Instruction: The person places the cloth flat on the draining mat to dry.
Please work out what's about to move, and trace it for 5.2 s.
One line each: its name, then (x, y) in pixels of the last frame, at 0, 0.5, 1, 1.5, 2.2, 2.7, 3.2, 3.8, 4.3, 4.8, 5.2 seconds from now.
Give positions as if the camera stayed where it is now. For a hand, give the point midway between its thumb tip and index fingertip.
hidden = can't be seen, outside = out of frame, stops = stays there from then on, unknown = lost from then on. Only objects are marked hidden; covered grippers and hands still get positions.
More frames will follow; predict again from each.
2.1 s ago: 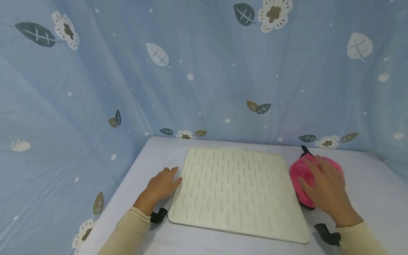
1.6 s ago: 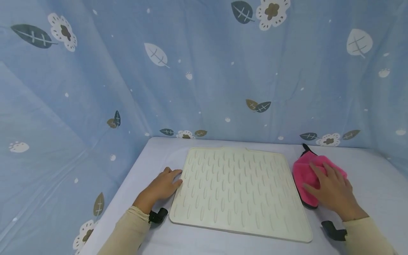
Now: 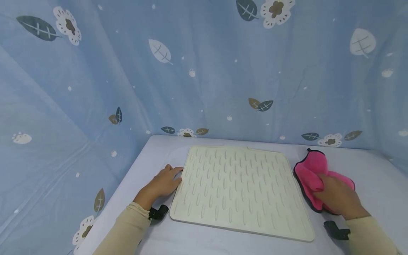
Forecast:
pink cloth with black trim: (319, 178) (317, 178) (313, 174) (308, 171) (295, 171) (279, 172) (263, 169) (245, 171) (238, 173) stops
right hand: (318, 191) (320, 187) (319, 180) (315, 176) (301, 175) (286, 175) (268, 171) (251, 172) (240, 178) (236, 185) (243, 183)

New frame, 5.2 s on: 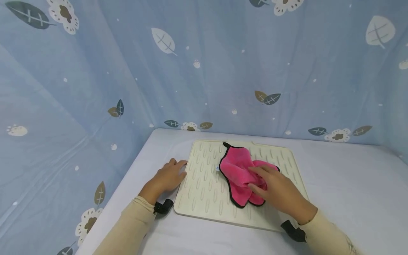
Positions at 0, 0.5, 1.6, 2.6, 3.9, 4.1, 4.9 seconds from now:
left hand: (185, 168) (184, 168) (184, 168) (184, 168) (215, 173) (228, 178) (236, 183)
right hand: (249, 181) (268, 177) (275, 178) (274, 178) (272, 179) (272, 180) (270, 185)

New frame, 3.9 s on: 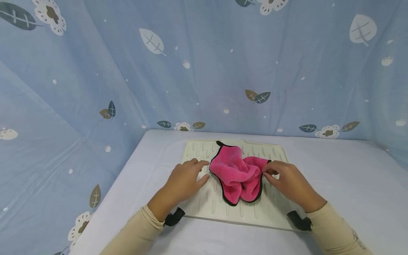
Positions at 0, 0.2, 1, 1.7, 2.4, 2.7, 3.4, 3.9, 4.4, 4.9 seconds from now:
left hand: (207, 172) (220, 176) (228, 182) (222, 181) (212, 170) (210, 166) (206, 163) (208, 169) stops
right hand: (263, 177) (263, 178) (261, 182) (258, 187) (261, 188) (264, 187) (273, 182) stops

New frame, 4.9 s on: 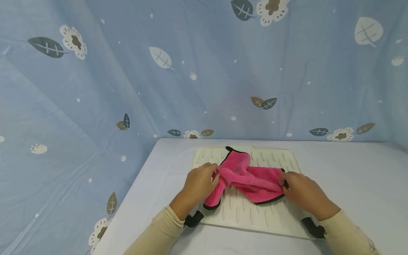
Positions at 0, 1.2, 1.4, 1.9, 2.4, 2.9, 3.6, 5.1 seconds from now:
left hand: (217, 176) (215, 175) (215, 176) (212, 175) (206, 166) (207, 171) (212, 179) (205, 172)
right hand: (283, 190) (276, 189) (277, 187) (281, 181) (285, 178) (279, 183) (258, 207) (277, 177)

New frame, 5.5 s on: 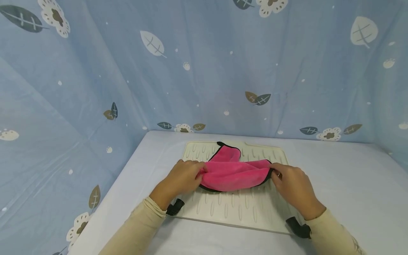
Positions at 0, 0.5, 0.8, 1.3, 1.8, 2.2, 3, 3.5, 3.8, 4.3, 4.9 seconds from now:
pink cloth with black trim: (233, 172) (231, 175) (230, 175) (230, 176) (230, 176) (231, 177) (231, 181) stops
left hand: (201, 175) (198, 169) (196, 172) (195, 174) (194, 173) (194, 171) (195, 185) (194, 189) (192, 190) (189, 190) (187, 188)
right hand: (272, 172) (266, 174) (260, 178) (250, 189) (256, 184) (256, 186) (254, 194) (253, 200) stops

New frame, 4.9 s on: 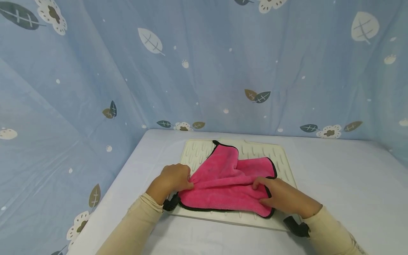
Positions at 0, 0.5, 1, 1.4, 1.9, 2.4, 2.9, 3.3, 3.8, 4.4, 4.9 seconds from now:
left hand: (186, 187) (189, 182) (188, 177) (187, 177) (189, 180) (186, 181) (183, 181) (187, 178) (189, 180) stops
right hand: (255, 199) (254, 196) (258, 194) (258, 195) (258, 197) (258, 199) (259, 199) (259, 199) (259, 190) (268, 165) (266, 170)

